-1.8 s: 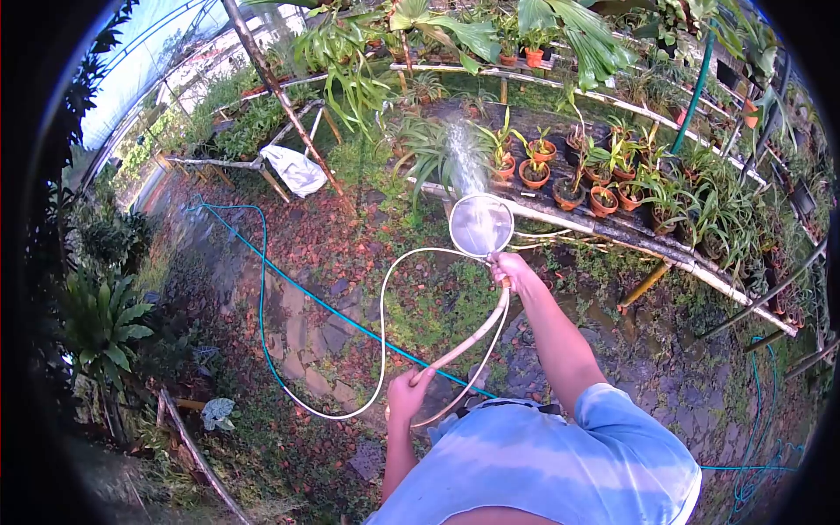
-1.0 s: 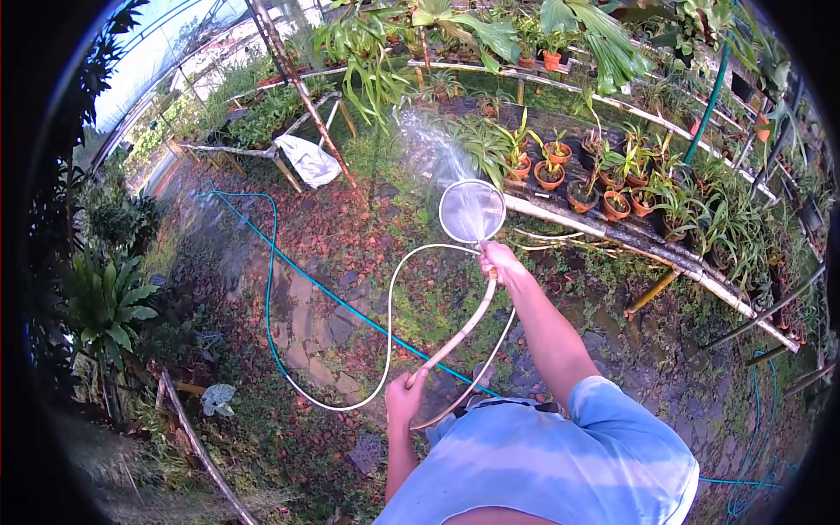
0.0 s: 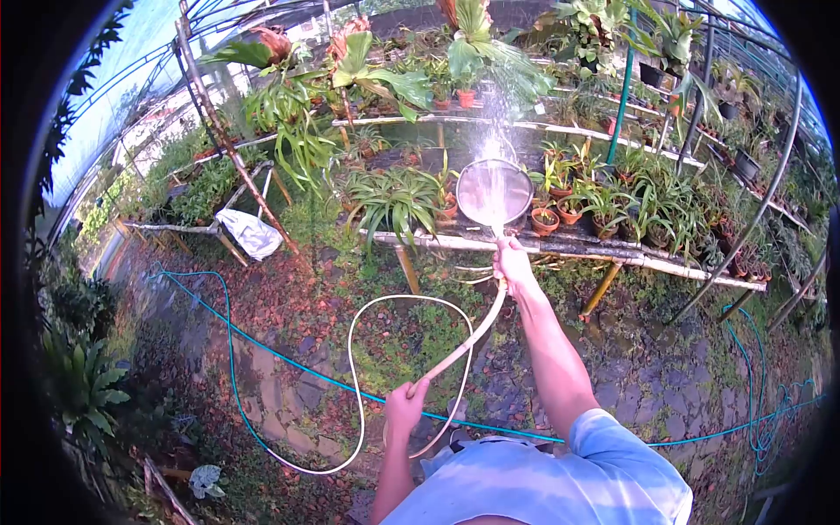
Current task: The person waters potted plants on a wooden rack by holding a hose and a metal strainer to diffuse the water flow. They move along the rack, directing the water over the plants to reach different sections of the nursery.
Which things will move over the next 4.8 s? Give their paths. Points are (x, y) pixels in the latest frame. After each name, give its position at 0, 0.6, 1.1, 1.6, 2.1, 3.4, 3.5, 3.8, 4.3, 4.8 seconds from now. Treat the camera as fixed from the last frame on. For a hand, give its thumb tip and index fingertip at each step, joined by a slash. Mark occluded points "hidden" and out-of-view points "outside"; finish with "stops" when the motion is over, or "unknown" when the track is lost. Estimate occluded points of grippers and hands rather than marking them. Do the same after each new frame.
round metal mesh strainer: (493, 193) (451, 164) (304, 210) (337, 227) (345, 240) (350, 166) (352, 166) (353, 178) (348, 177) (365, 181)
cream garden hose: (465, 346) (417, 337) (314, 364) (315, 371) (317, 369) (323, 350) (324, 351) (326, 354) (326, 346) (332, 347)
left hand: (424, 382)/(412, 400) (379, 382)/(376, 402) (300, 402)/(304, 416) (294, 411)/(298, 426) (287, 408)/(293, 422) (301, 393)/(306, 406) (302, 393)/(306, 406) (302, 396)/(306, 410) (303, 385)/(306, 396) (308, 385)/(308, 394)
right hand: (501, 238)/(496, 244) (454, 213)/(450, 217) (319, 258)/(316, 260) (339, 274)/(337, 277) (347, 275)/(345, 277) (355, 226)/(353, 227) (356, 226)/(355, 229) (358, 235)/(356, 238) (353, 234)/(350, 238) (365, 240)/(363, 242)

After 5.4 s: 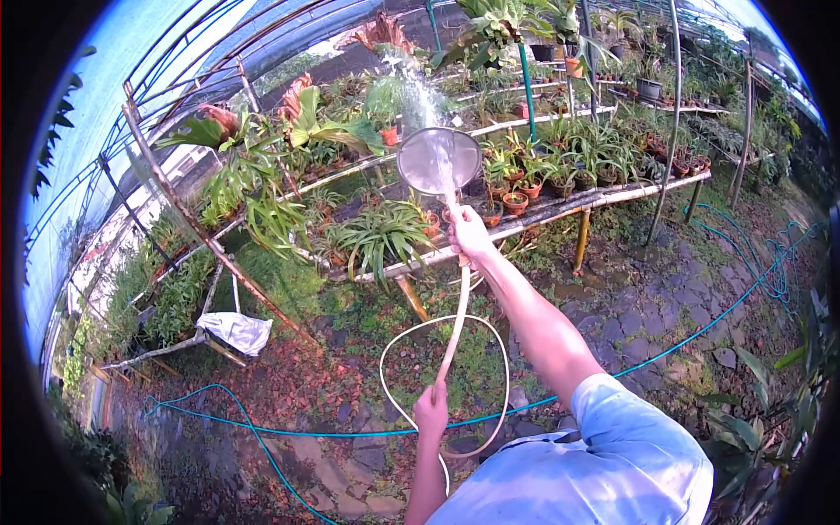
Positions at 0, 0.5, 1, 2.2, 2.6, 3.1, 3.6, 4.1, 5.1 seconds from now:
round metal mesh strainer: (438, 161) (448, 140) (459, 138) (494, 154) (547, 132) (554, 108) (530, 109) (511, 103) (499, 72)
cream garden hose: (459, 322) (492, 295) (505, 291) (502, 306) (541, 279) (567, 244) (545, 252) (507, 255) (513, 228)
left hand: (440, 385)/(442, 398) (477, 358)/(475, 376) (495, 352)/(493, 370) (476, 362)/(473, 377) (513, 335)/(505, 354) (545, 303)/(539, 323) (520, 312)/(516, 330) (480, 324)/(478, 331) (491, 295)/(491, 304)
right hand: (452, 213)/(451, 218) (469, 187)/(468, 192) (479, 182)/(478, 189) (504, 197)/(502, 201) (551, 176)/(549, 178) (563, 151)/(560, 155) (540, 153)/(538, 157) (519, 142)/(515, 145) (511, 115)/(508, 117)

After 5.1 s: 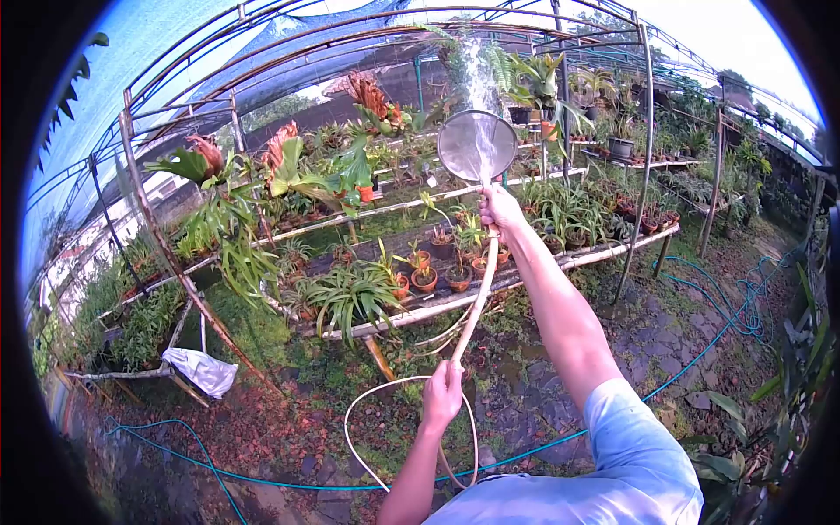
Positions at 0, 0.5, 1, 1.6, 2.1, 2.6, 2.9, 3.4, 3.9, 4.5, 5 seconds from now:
round metal mesh strainer: (476, 147) (480, 170) (491, 186) (490, 186) (497, 198) (503, 225) (520, 233) (572, 200) (589, 167) (590, 173) (580, 185)
cream garden hose: (480, 302) (480, 322) (485, 338) (486, 339) (496, 348) (499, 370) (501, 376) (554, 328) (599, 276) (589, 280) (576, 292)
left hand: (457, 366)/(457, 373) (456, 384)/(457, 392) (458, 397)/(458, 406) (458, 397)/(457, 405) (466, 399)/(464, 412) (466, 413)/(463, 427) (470, 418)/(469, 431) (528, 369)/(522, 383) (588, 314)/(583, 327) (573, 317)/(567, 331) (559, 329)/(553, 344)
right hand: (484, 190)/(481, 192) (485, 215)/(483, 216) (497, 232)/(493, 235) (497, 232)/(494, 235) (507, 246)/(504, 249) (511, 269)/(509, 272) (523, 278)/(520, 281) (571, 239)/(569, 241) (595, 201)/(593, 203) (592, 207)/(590, 209) (583, 219)/(581, 221)

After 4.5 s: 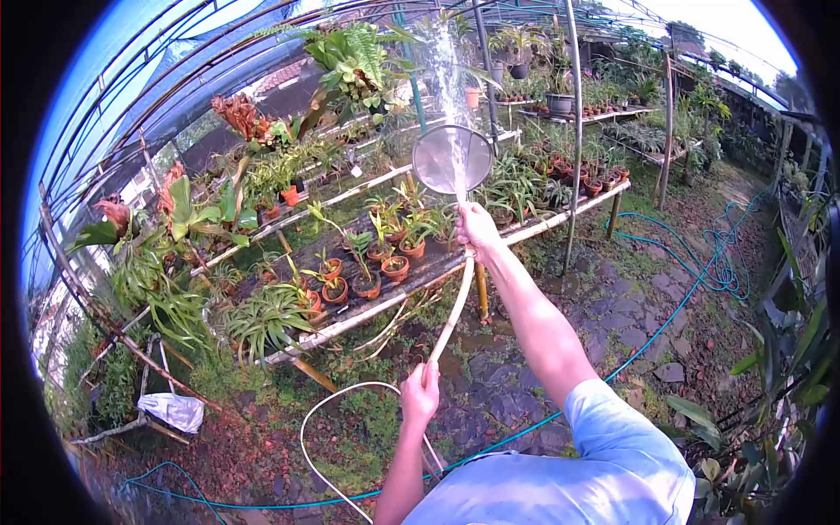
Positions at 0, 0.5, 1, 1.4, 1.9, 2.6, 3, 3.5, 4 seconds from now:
round metal mesh strainer: (453, 160) (438, 180) (433, 184) (426, 170) (421, 176) (362, 198) (371, 205) (443, 182) (460, 136)
cream garden hose: (457, 312) (438, 330) (433, 333) (429, 328) (423, 328) (388, 342) (391, 345) (432, 319) (476, 266)
left hand: (434, 365)/(434, 377) (416, 381)/(416, 395) (406, 387)/(408, 398) (405, 380)/(408, 391) (397, 379)/(401, 391) (372, 393)/(377, 405) (372, 398)/(377, 409) (411, 368)/(414, 381) (467, 314)/(464, 326)
right hand: (460, 207)/(458, 210) (448, 225)/(446, 228) (443, 227)/(440, 231) (437, 217)/(435, 219) (433, 219)/(431, 223) (380, 239)/(379, 242) (386, 244)/(387, 248) (444, 223)/(445, 226) (469, 175)/(465, 178)

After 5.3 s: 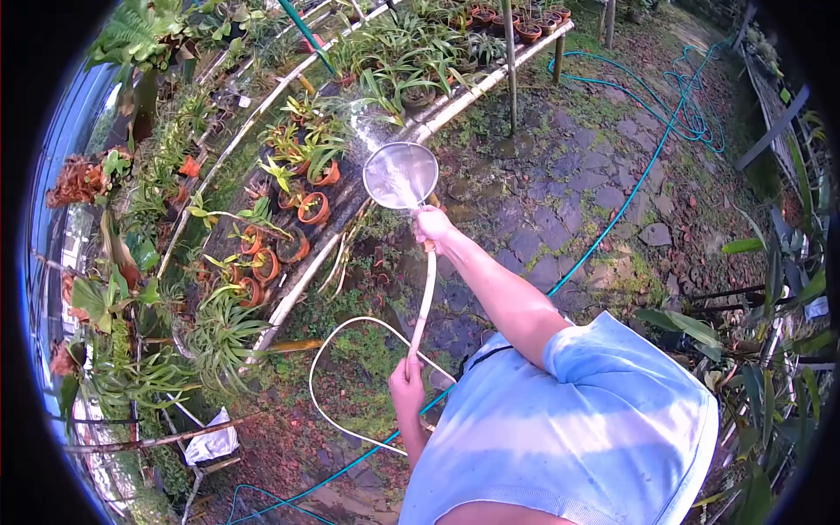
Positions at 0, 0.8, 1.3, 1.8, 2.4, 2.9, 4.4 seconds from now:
round metal mesh strainer: (400, 176) (504, 79) (526, 46) (493, 40) (493, 19) outside outside
cream garden hose: (425, 303) (511, 158) (541, 105) (539, 81) (562, 61) (561, 39) (512, 14)
left hand: (414, 359)/(420, 369) (501, 189)/(503, 204) (534, 122)/(536, 136) (545, 95)/(547, 108) (581, 81)/(586, 93) (588, 61)/(592, 74) (539, 38)/(539, 50)
right hand: (414, 213)/(414, 215) (507, 104)/(506, 105) (530, 67)/(530, 68) (507, 54)/(510, 55) (515, 33)/(517, 35) (506, 2)/(505, 5) outside

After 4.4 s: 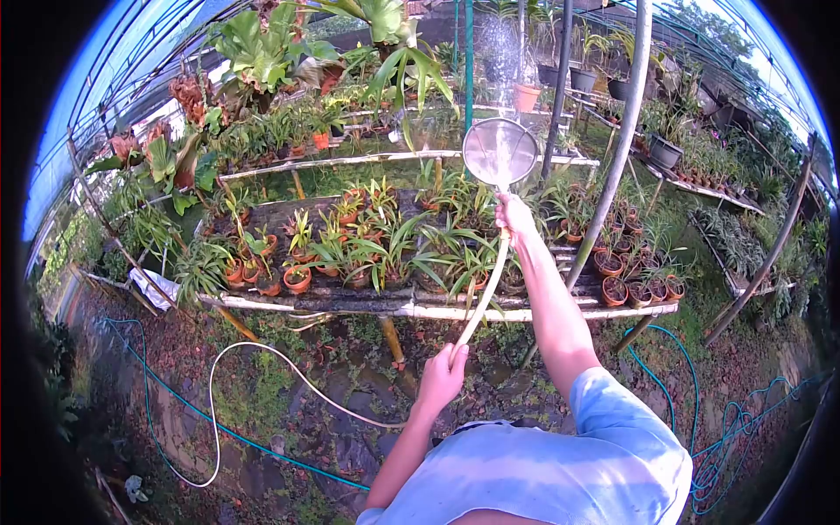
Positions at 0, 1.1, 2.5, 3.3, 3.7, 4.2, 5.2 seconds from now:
round metal mesh strainer: (500, 152) (496, 164) (483, 152) (499, 139) (494, 139) (503, 136) (464, 150)
cream garden hose: (488, 293) (479, 302) (476, 293) (493, 280) (485, 276) (486, 275) (471, 287)
left hand: (463, 349)/(458, 358) (458, 358)/(452, 370) (458, 350)/(453, 361) (472, 337)/(466, 344) (468, 335)/(463, 342) (468, 331)/(463, 338) (454, 345)/(450, 353)
right hand: (500, 195)/(498, 197) (498, 209)/(493, 208) (488, 193)/(481, 194) (506, 182)/(501, 183) (497, 179)/(492, 182) (502, 177)/(502, 180) (474, 189)/(470, 190)

